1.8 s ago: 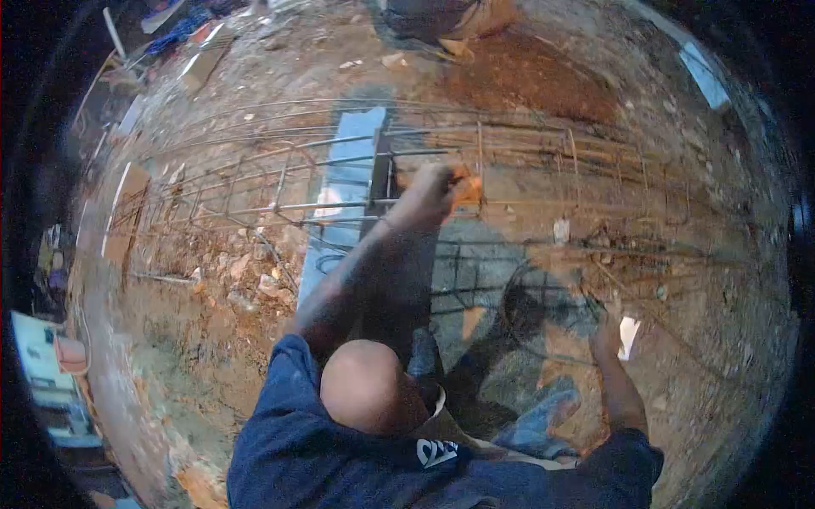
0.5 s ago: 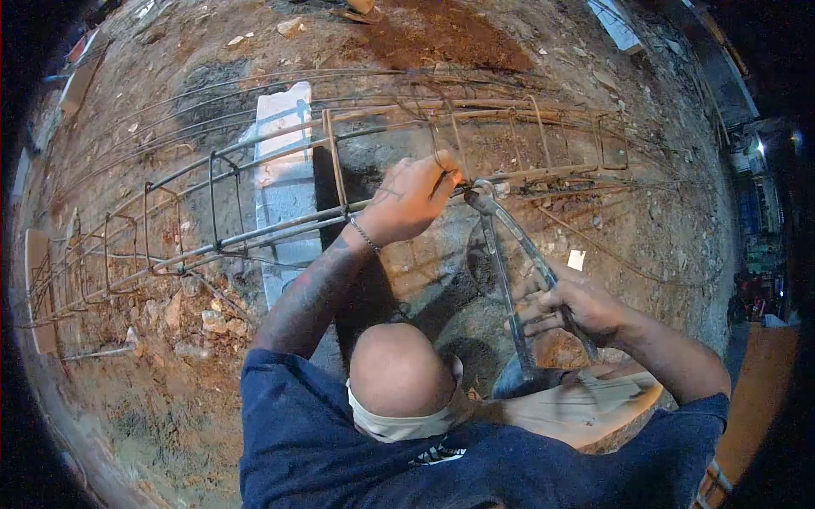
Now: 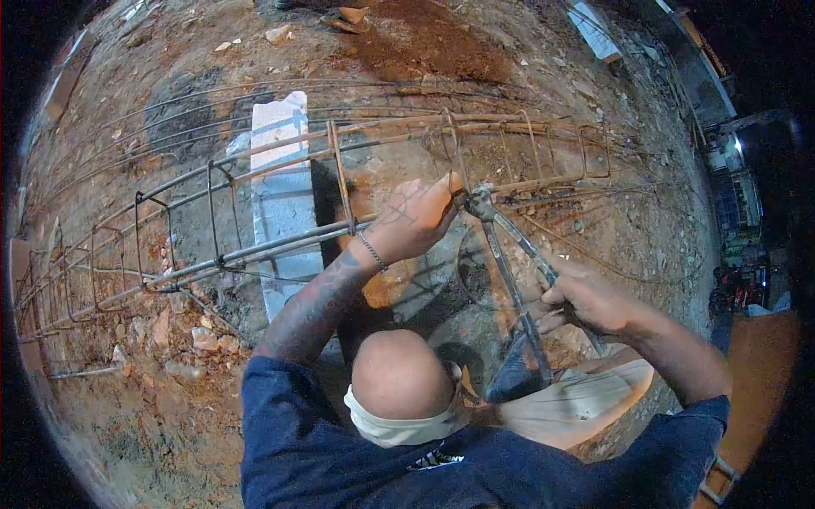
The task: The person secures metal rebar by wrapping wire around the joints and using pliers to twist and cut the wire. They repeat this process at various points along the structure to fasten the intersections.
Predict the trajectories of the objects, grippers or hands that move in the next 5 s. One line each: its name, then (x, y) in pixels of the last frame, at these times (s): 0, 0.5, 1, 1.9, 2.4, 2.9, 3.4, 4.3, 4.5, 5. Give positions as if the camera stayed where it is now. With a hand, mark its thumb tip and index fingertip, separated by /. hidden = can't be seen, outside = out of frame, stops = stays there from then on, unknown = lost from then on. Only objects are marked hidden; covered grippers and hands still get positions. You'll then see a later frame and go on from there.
long-handled steel pliers: (522, 270) (526, 266) (538, 226) (537, 205) (549, 212) (538, 237) (530, 254) (540, 271) (539, 260) (542, 243)
left hand: (454, 200)/(455, 195) (456, 203)/(456, 197) (474, 263)/(489, 195) (558, 214)/(544, 210) (555, 222)/(547, 215) (546, 255)/(541, 234) (539, 269)/(532, 255) (546, 270)/(551, 262) (548, 261)/(549, 253) (546, 262)/(560, 243)
right hand: (549, 286)/(529, 261) (538, 288)/(535, 292) (576, 253)/(568, 235) (589, 220)/(595, 214) (590, 237)/(596, 224) (571, 268)/(579, 263) (561, 304)/(569, 305) (559, 310)/(558, 318) (570, 301)/(574, 293) (578, 281)/(578, 267)

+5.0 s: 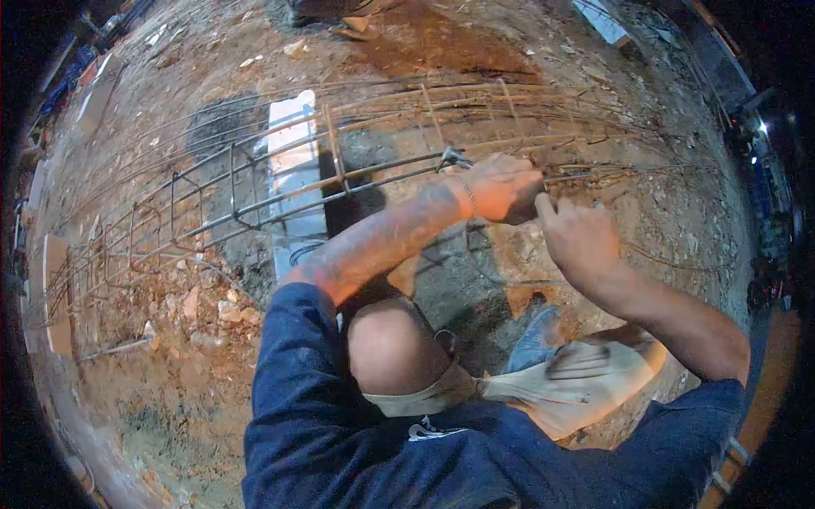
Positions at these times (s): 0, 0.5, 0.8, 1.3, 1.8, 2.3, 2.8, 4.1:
long-handled steel pliers: (516, 187) (519, 192) (516, 196) (542, 243) (558, 243) (552, 233) (602, 215) hidden
thin piece of tie wire: hidden hidden hidden hidden hidden hidden (591, 199) (547, 220)
left hand: (524, 207)/(534, 185) (518, 197)/(524, 187) (521, 202)/(524, 187) (516, 249)/(510, 228) (525, 217)/(534, 211) (559, 183)/(556, 184) (587, 206)/(580, 222) (555, 245)/(540, 233)
right hand: (556, 219)/(552, 203) (560, 220)/(562, 201) (549, 243)/(553, 225) (581, 267)/(580, 248) (595, 256)/(583, 260) (572, 238)/(570, 228) (601, 174)/(588, 176) (552, 182)/(543, 178)

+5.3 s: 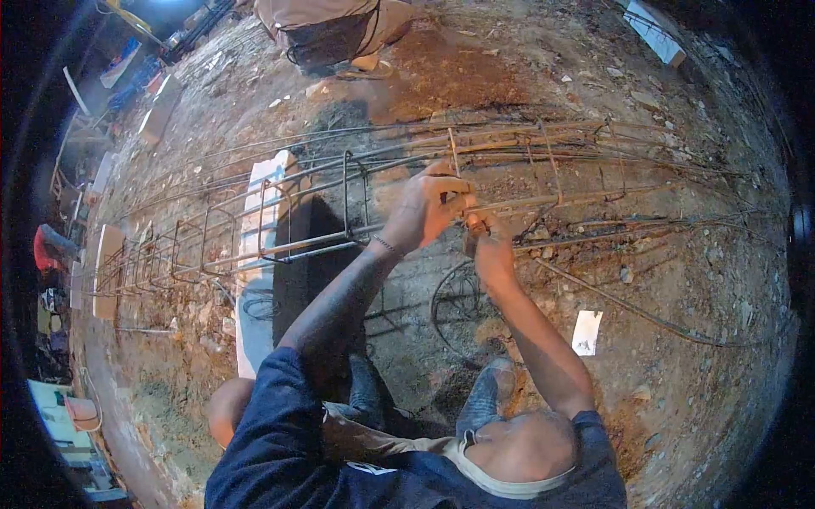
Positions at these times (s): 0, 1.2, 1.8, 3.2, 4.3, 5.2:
long-handled steel pliers: (522, 333) (522, 333) (522, 333) (522, 333) (470, 290) (429, 278)
thin piece of tie wire: (469, 216) (464, 224) (460, 216) (438, 166) (452, 170) (445, 172)
left hand: (472, 203)/(465, 186) (449, 227)/(441, 222) (456, 202)/(451, 203) (450, 199)/(444, 198) (443, 207)/(444, 201) (434, 209)/(435, 208)
right hand: (475, 215)/(470, 222) (475, 227)/(475, 224) (470, 226)/(476, 226) (526, 305)/(538, 289) (496, 342)/(496, 322) (458, 307)/(463, 298)

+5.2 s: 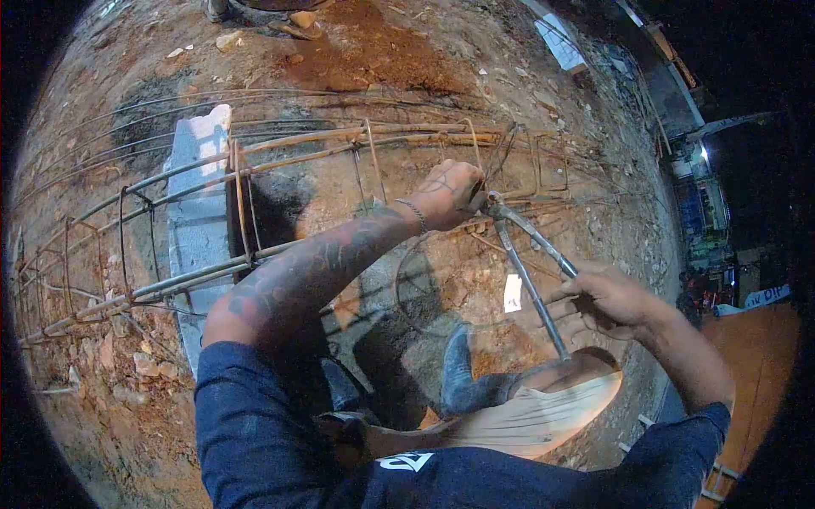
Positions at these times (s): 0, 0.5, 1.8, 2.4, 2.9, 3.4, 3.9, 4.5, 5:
long-handled steel pliers: (535, 265) (542, 250) (547, 233) (534, 227) (549, 245) (518, 262) (533, 250) (540, 253) (550, 245)
thin piece of tie wire: (494, 165) (480, 182) hidden hidden hidden hidden hidden hidden hidden
left hand: (482, 198)/(472, 197) (478, 196)/(466, 190) (551, 249)/(544, 225) (538, 230)/(527, 227) (552, 262)/(567, 241) (539, 299)/(534, 259) (534, 262)/(532, 252) (546, 276)/(545, 255) (550, 268)/(546, 239)
right hand: (567, 283)/(551, 276) (570, 265)/(556, 287) (581, 263)/(586, 248) (559, 247)/(565, 242) (561, 275)/(565, 263) (524, 295)/(522, 295) (553, 282)/(561, 270) (566, 284)/(575, 273) (580, 284)/(593, 263)

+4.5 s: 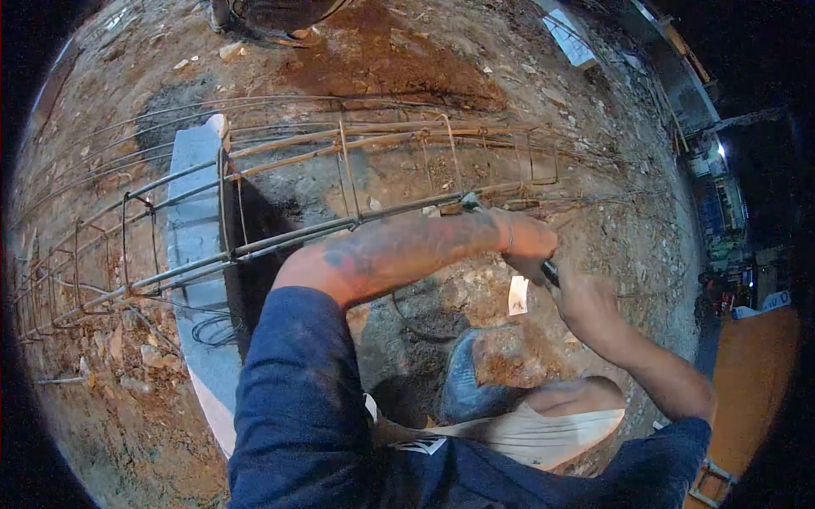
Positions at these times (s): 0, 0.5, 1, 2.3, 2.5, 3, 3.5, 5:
long-handled steel pliers: (530, 252) (537, 244) (534, 246) (535, 305) (509, 339) (522, 299) (581, 275) (581, 275)
thin piece of tie wire: hidden hidden hidden hidden hidden (536, 219) (550, 240) (542, 239)
left hand: (538, 277)/(538, 255) (540, 268)/(537, 237) (536, 279)/(534, 253) (524, 306)/(529, 294) (511, 330)/(508, 321) (528, 210)/(533, 221) (545, 206)/(554, 215) (540, 238)/(539, 233)
right hand: (558, 286)/(567, 273) (572, 285)/(587, 263) (567, 284)/(588, 270) (549, 329)/(564, 307) (538, 349)/(536, 329) (521, 307)/(521, 291) (546, 274)/(551, 263) (565, 248)/(557, 243)

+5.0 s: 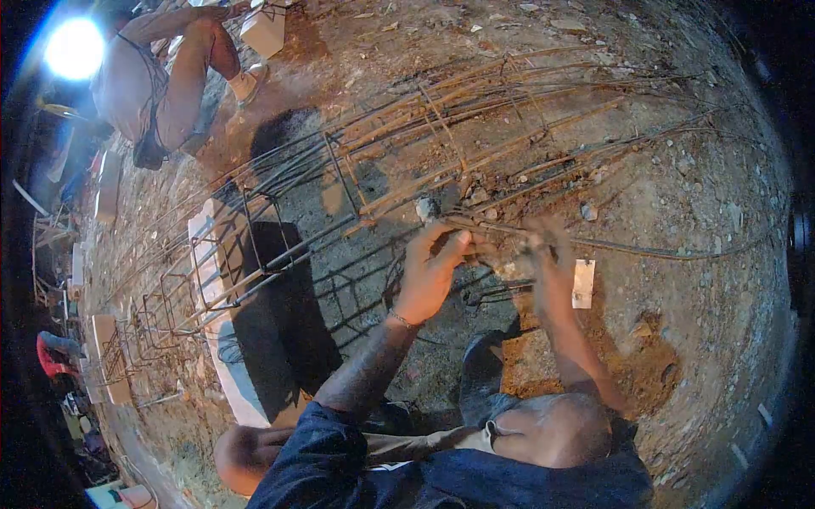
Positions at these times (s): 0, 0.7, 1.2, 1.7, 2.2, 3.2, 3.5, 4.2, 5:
thin piece of tie wire: (490, 232) (470, 251) (475, 251) (475, 262) (486, 251) (526, 268) (500, 255) (468, 169) (462, 174)
left hand: (466, 236)/(473, 227) (436, 225)/(452, 231) (438, 217)/(455, 230) (451, 221)/(459, 239) (458, 240)/(455, 245) (521, 309)/(508, 311) (508, 301)/(505, 309) (470, 150)/(457, 141) (462, 176)/(449, 158)
right hand: (542, 234)/(540, 226) (494, 273)/(485, 250) (493, 275)/(487, 278) (501, 275)/(496, 275) (511, 284)/(508, 286) (554, 207)/(527, 214) (513, 211)/(497, 216) (468, 165)/(465, 169) (465, 177)/(467, 174)

